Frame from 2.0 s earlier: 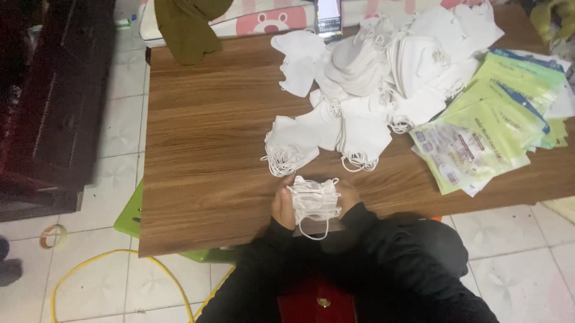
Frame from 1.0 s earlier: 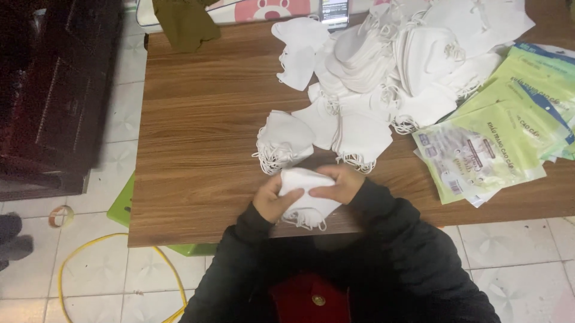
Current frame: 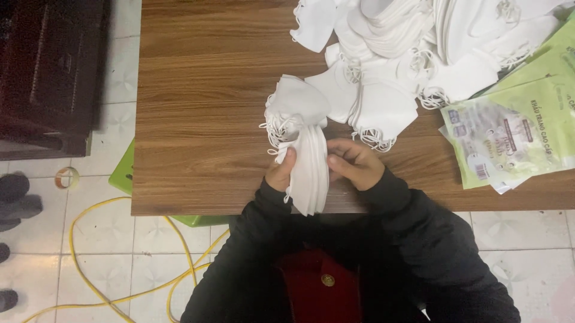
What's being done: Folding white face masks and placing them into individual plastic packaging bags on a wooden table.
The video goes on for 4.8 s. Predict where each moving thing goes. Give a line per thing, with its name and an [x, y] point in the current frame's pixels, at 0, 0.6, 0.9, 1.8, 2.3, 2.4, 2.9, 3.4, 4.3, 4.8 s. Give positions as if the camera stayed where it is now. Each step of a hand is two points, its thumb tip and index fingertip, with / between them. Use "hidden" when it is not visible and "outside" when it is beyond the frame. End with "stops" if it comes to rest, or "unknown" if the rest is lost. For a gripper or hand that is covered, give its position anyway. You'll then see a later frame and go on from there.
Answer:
stack of white face masks: [308, 170] [307, 177] [308, 177] [307, 177] [309, 177] [309, 177] [311, 178] [312, 179] [317, 187] [316, 184]
left hand: [296, 148]/[313, 140] [292, 153]/[315, 143] [296, 152]/[317, 141] [290, 149]/[312, 138] [292, 149]/[313, 137] [292, 149]/[314, 137] [294, 150]/[314, 136] [294, 151]/[314, 136] [299, 165]/[314, 154] [301, 154]/[319, 148]
right hand: [326, 159]/[318, 146] [324, 162]/[318, 150] [322, 167]/[319, 152] [318, 167]/[316, 134] [318, 172]/[316, 145] [317, 170]/[315, 143] [323, 162]/[318, 139] [323, 161]/[321, 135] [329, 153]/[324, 141] [323, 160]/[321, 147]

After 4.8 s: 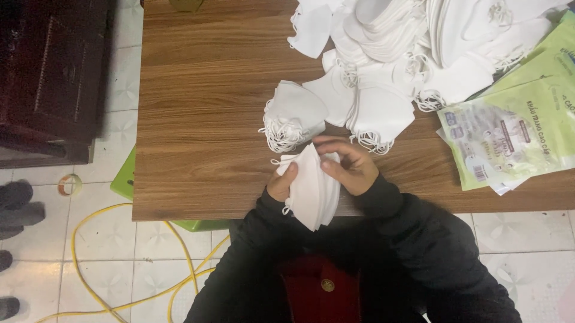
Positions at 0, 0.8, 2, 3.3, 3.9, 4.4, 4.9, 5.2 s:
stack of white face masks: [313, 187] [314, 187] [312, 173] [288, 169] [150, 190] [195, 178] [283, 194] [297, 164]
green plastic packaging bag: [508, 135] [508, 135] [508, 135] [524, 124] [271, 139] [247, 177] [233, 186] [233, 184]
left hand: [297, 158]/[315, 152] [298, 157]/[317, 150] [315, 183]/[298, 162] [288, 188]/[292, 174] [192, 196]/[180, 194] [216, 190]/[197, 185] [287, 211]/[278, 185] [265, 188]/[256, 173]
right hand: [319, 163]/[317, 150] [324, 159]/[317, 146] [321, 177]/[319, 143] [567, 115]/outside [277, 143]/[282, 134] [266, 175]/[275, 162] [293, 213]/[281, 161] [305, 157]/[314, 148]

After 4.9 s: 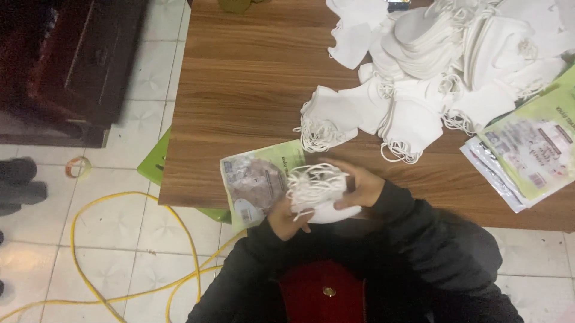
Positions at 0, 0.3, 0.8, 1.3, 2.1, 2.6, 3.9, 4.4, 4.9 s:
stack of white face masks: [322, 192] [342, 165] [322, 176] [293, 184] [270, 182] [277, 198] [216, 102] stops
green plastic packaging bag: [263, 182] [264, 180] [263, 184] [250, 185] [282, 183] [289, 199] [219, 96] stops
white face mask: [414, 124] [414, 124] [414, 124] [414, 124] [414, 124] [414, 124] [415, 127] [392, 157] [374, 180]
left hand: [315, 212]/[306, 186] [294, 188]/[286, 173] [299, 183]/[288, 168] [268, 176]/[266, 175] [334, 210]/[326, 198] [279, 198]/[273, 188] [370, 164]/[371, 162] [354, 158]/[359, 152] [352, 160]/[357, 158]
right hand: [329, 212]/[319, 162] [342, 160]/[349, 154] [319, 172]/[324, 155] [289, 178]/[297, 167] [281, 181]/[277, 175] [291, 169]/[285, 166] [411, 137]/[426, 117] [399, 147]/[406, 136] [414, 132]/[418, 118]

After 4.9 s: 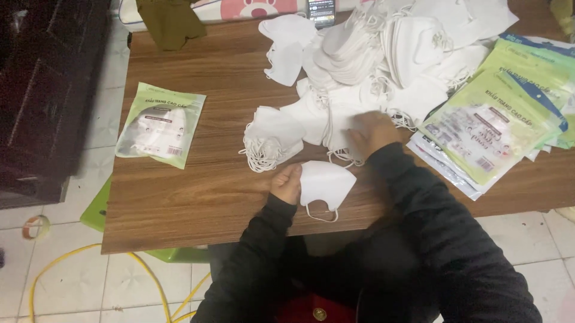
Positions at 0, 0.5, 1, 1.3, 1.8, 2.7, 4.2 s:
white face mask: [325, 183] [321, 182] [319, 181] [307, 180] hidden hidden hidden
white face mask: [352, 128] [353, 129] [351, 135] [336, 178] [324, 183] stops
right hand: [350, 131]/[352, 117] [348, 139]/[361, 114] [357, 121]/[359, 117] [332, 163]/[335, 159] [320, 169]/[324, 165] [354, 136]/[362, 116] [351, 137]/[358, 121]

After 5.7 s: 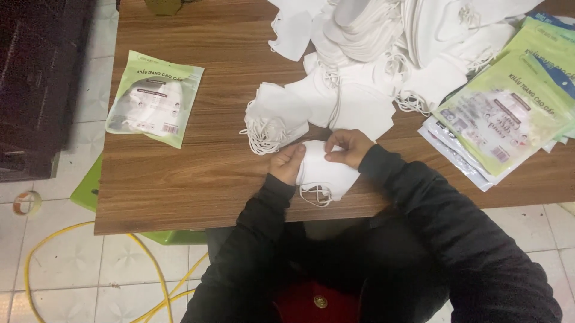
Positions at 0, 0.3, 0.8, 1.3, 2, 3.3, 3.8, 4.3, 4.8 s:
white face mask: [365, 109] [365, 109] [365, 109] [354, 130] [327, 166] [322, 175] hidden hidden hidden
white face mask: hidden hidden hidden hidden [365, 108] [351, 136] [329, 166] stops
right hand: [325, 157]/[326, 152] [335, 134]/[335, 130] [364, 118]/[373, 105] [354, 121]/[360, 115] [326, 152]/[332, 150] [346, 120]/[351, 119] [326, 153]/[332, 154] [321, 154]/[326, 154] [366, 116]/[379, 96]

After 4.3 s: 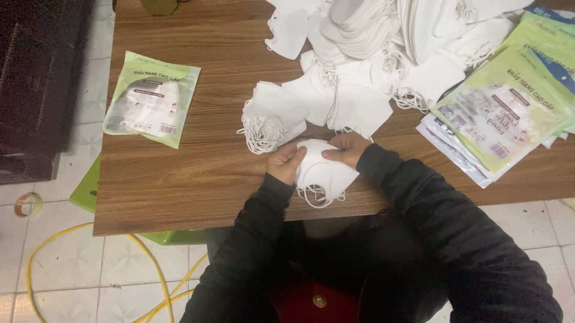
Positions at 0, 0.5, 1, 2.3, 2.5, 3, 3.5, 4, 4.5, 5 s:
white face mask: [326, 166] [327, 167] [326, 166] [328, 168] [328, 168] [328, 168] [327, 167] [312, 166] hidden hidden
white face mask: [362, 108] [362, 108] [362, 108] [362, 108] [362, 108] [358, 113] [358, 116] [350, 157] [329, 167] [328, 165]
right hand: [319, 154]/[324, 154] [363, 115]/[376, 95] [361, 113]/[372, 95] [365, 115]/[368, 96] [365, 114]/[368, 93] [363, 110]/[365, 94] [360, 104]/[357, 94] [341, 133]/[342, 129] [322, 150]/[325, 144] [325, 133]/[325, 131]

